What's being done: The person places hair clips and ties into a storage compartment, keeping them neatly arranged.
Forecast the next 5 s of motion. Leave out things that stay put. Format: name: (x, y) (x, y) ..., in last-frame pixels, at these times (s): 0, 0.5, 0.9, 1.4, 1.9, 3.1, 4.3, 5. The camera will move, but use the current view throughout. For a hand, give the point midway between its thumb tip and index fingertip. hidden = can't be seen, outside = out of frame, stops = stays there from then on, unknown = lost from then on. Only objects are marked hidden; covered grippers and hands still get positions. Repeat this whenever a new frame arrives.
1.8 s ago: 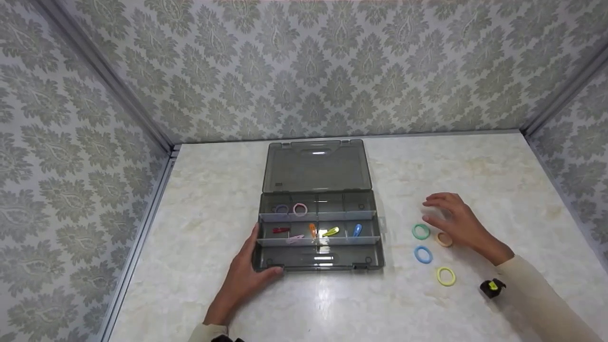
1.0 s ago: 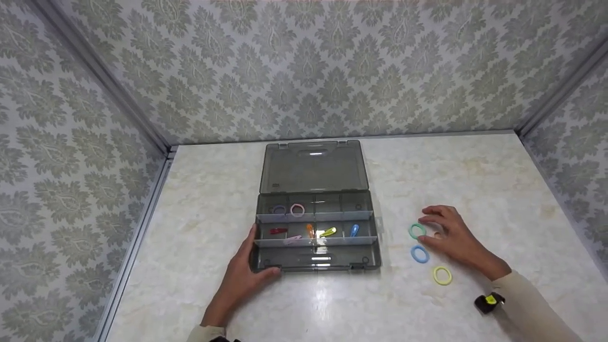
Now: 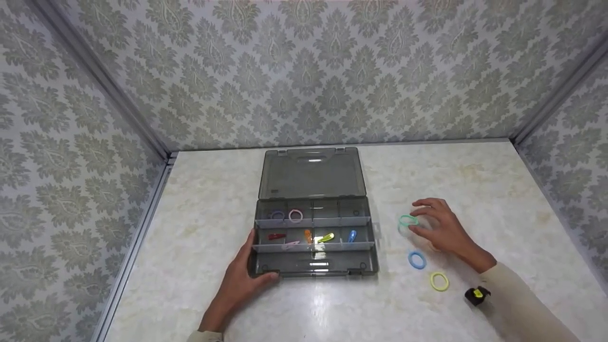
green hair tie: (408, 220) (390, 205) (372, 202) (353, 201) (337, 203) (313, 212) stops
right hand: (404, 220) (385, 206) (367, 203) (349, 202) (331, 203) (309, 212) (324, 209) (350, 207)

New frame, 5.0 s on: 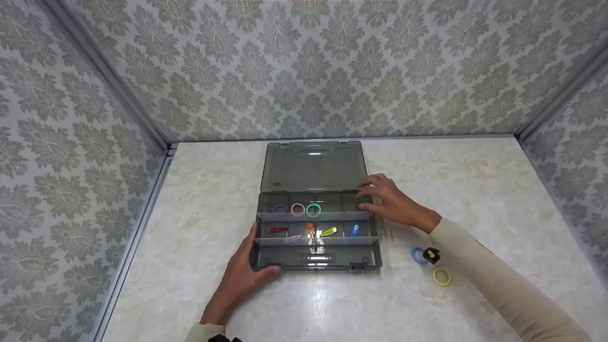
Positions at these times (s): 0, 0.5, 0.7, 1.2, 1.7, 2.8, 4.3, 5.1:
blue hair tie: (419, 256) (419, 256) (419, 256) (419, 256) (419, 254) (416, 242) (369, 201) (344, 201)
right hand: (353, 201) (380, 206) (388, 215) (403, 231) (410, 247) (409, 242) (362, 203) (338, 202)

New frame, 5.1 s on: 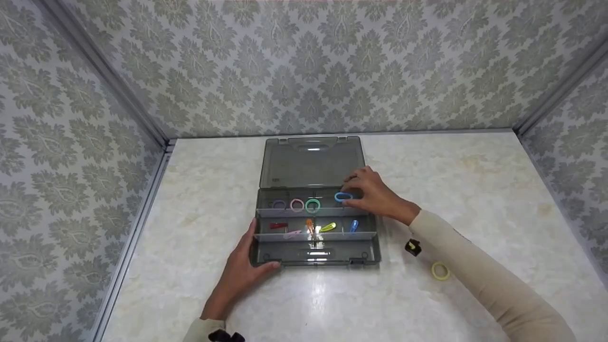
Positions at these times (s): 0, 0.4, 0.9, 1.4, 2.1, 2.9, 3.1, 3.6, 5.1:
blue hair tie: (343, 197) (334, 198) (329, 201) stops
peach hair tie: hidden hidden hidden hidden hidden (439, 238) (439, 238) hidden (436, 225)
right hand: (337, 197) (328, 198) (323, 200) (332, 198) (361, 197) (398, 205) (407, 210) (418, 219) (427, 224)

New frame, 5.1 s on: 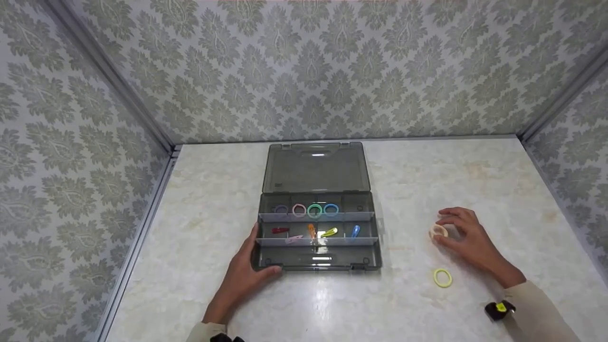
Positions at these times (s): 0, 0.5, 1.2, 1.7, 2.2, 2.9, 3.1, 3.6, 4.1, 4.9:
peach hair tie: (438, 231) (422, 210) (386, 198) (368, 196) (358, 198) (348, 205) (347, 206) stops
right hand: (430, 230) (411, 210) (376, 198) (359, 198) (350, 199) (340, 205) (340, 208) (335, 207) (349, 201) (381, 208)

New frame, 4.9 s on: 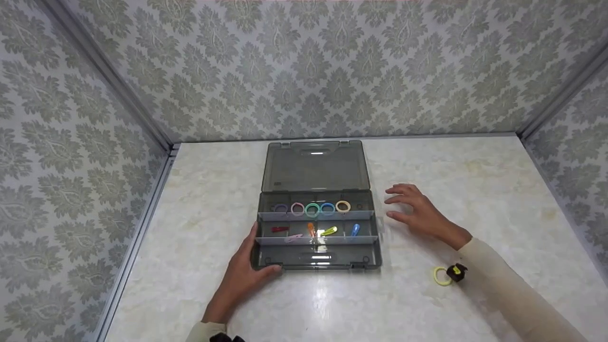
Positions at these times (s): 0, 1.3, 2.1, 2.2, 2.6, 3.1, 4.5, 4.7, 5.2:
yellow hair tie: (442, 276) (442, 276) (442, 275) (441, 275) (431, 260) (418, 245) (404, 202) (400, 197) (381, 196)
right hand: (381, 207) (426, 248) (433, 273) (433, 272) (422, 260) (410, 244) (397, 204) (392, 199) (374, 197)

